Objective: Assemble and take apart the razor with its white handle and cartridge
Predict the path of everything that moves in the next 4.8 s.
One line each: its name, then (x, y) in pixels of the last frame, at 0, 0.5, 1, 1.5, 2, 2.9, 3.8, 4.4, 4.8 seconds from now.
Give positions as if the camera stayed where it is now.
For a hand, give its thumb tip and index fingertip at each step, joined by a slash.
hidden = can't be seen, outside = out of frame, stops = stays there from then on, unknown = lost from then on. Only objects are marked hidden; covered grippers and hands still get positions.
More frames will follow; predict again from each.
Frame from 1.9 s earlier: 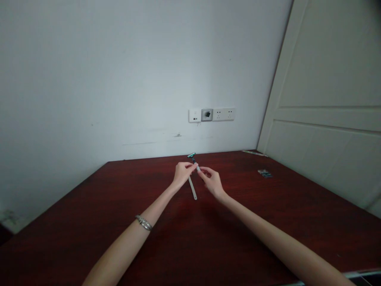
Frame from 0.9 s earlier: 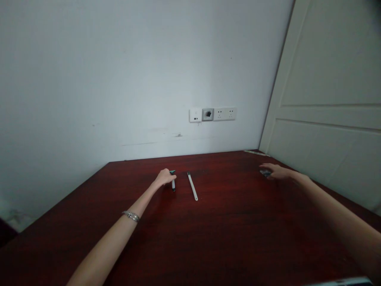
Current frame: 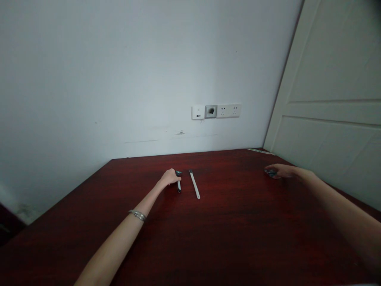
white and black razor handle: (179, 184) (179, 184) (179, 184) (179, 184) (179, 184) (179, 184) (177, 178) (191, 175) (194, 173)
small pack of razor cartridges: (271, 172) (257, 169) (204, 174) (197, 177) (197, 178) (200, 179) stops
dark razor cartridge head: (179, 173) (179, 173) (179, 173) (179, 173) (179, 173) (179, 173) (178, 168) (197, 159) (200, 160)
left hand: (180, 179)/(176, 182) (182, 179)/(176, 183) (180, 177)/(174, 183) (178, 177)/(174, 183) (176, 175)/(172, 182) (168, 176)/(169, 181) (179, 179)/(177, 182) (193, 172)/(190, 180) (194, 177)/(191, 182)
right hand: (277, 175)/(263, 171) (260, 173)/(253, 169) (209, 179)/(204, 173) (202, 181)/(197, 175) (203, 176)/(202, 170) (217, 176)/(213, 174) (217, 174)/(213, 173) (198, 171)/(194, 168) (194, 171)/(193, 169)

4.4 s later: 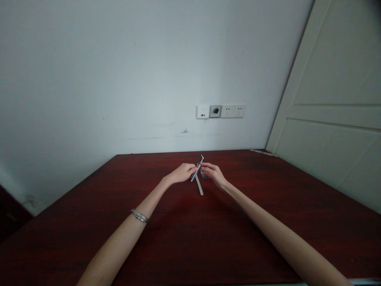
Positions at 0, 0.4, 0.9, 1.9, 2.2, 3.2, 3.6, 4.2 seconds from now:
white and black razor handle: (196, 172) (199, 169) (202, 172) (199, 181) (200, 181) (201, 178) stops
dark razor cartridge head: (202, 156) (205, 157) (199, 158) (196, 167) (194, 168) (190, 164) (184, 172) (184, 178)
left hand: (198, 169)/(195, 176) (199, 173)/(196, 178) (187, 149)/(196, 156) (189, 156)/(204, 160) (190, 157)/(204, 161) (195, 165)/(199, 162) (188, 162)/(194, 164) (187, 162)/(192, 168)
right hand: (202, 168)/(199, 165) (200, 168)/(198, 165) (199, 167)/(200, 170) (197, 168)/(198, 179) (196, 169)/(198, 180) (199, 166)/(200, 178) stops

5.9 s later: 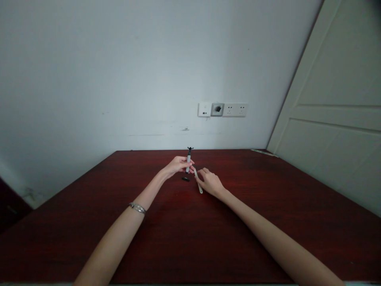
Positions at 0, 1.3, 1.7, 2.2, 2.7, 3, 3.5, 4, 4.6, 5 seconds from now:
white toothbrush with dark bristles: (198, 180) (209, 151) (201, 156) (204, 154) (202, 155) (203, 157) (204, 156) (205, 156) (195, 149) (201, 148)
right hand: (197, 177)/(198, 175) (217, 161)/(210, 151) (216, 163)/(202, 154) (216, 161)/(204, 152) (217, 161)/(203, 153) (218, 161)/(204, 154) (217, 162)/(204, 156) (219, 162)/(207, 155) (206, 152)/(197, 147) (211, 151)/(202, 147)

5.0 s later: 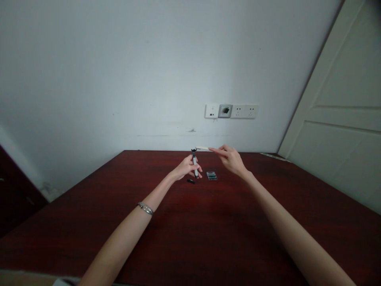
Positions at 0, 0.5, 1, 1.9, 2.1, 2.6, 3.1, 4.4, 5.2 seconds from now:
white toothbrush with dark bristles: (209, 149) (207, 150) (206, 150) (211, 150) (208, 151) (206, 151) (214, 144) (205, 171) (206, 170)
right hand: (219, 154)/(210, 148) (218, 154)/(209, 148) (217, 155)/(208, 149) (220, 155)/(211, 149) (219, 155)/(209, 150) (217, 155)/(208, 149) (218, 153)/(214, 145) (206, 173)/(204, 179) (206, 173)/(205, 178)

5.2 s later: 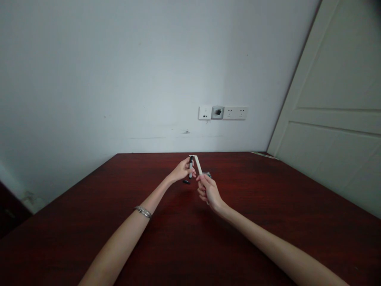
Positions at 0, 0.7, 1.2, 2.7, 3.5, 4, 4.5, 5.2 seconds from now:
white toothbrush with dark bristles: (200, 172) (197, 175) (199, 174) (208, 149) (208, 171) (208, 171) (208, 170) (210, 165)
left hand: (197, 171)/(194, 165) (198, 171)/(195, 165) (197, 172)/(196, 165) (194, 168)/(194, 165) (189, 170)/(194, 170) (189, 169)/(194, 169) stops
right hand: (201, 174)/(200, 179) (198, 177)/(197, 182) (199, 175)/(197, 182) (211, 155)/(205, 158) (210, 171)/(216, 179) unknown

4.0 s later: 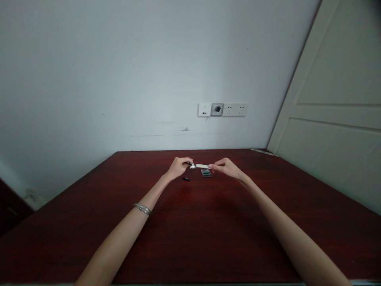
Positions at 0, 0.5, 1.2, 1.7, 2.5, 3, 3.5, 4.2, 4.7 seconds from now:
white toothbrush with dark bristles: (208, 167) (208, 166) (210, 161) (208, 159) (206, 156) (202, 159) (202, 159) (199, 162) (199, 163)
left hand: (189, 165)/(194, 165) (189, 165)/(194, 165) (191, 163)/(190, 160) (200, 174)/(197, 168) (196, 169)/(192, 163) stops

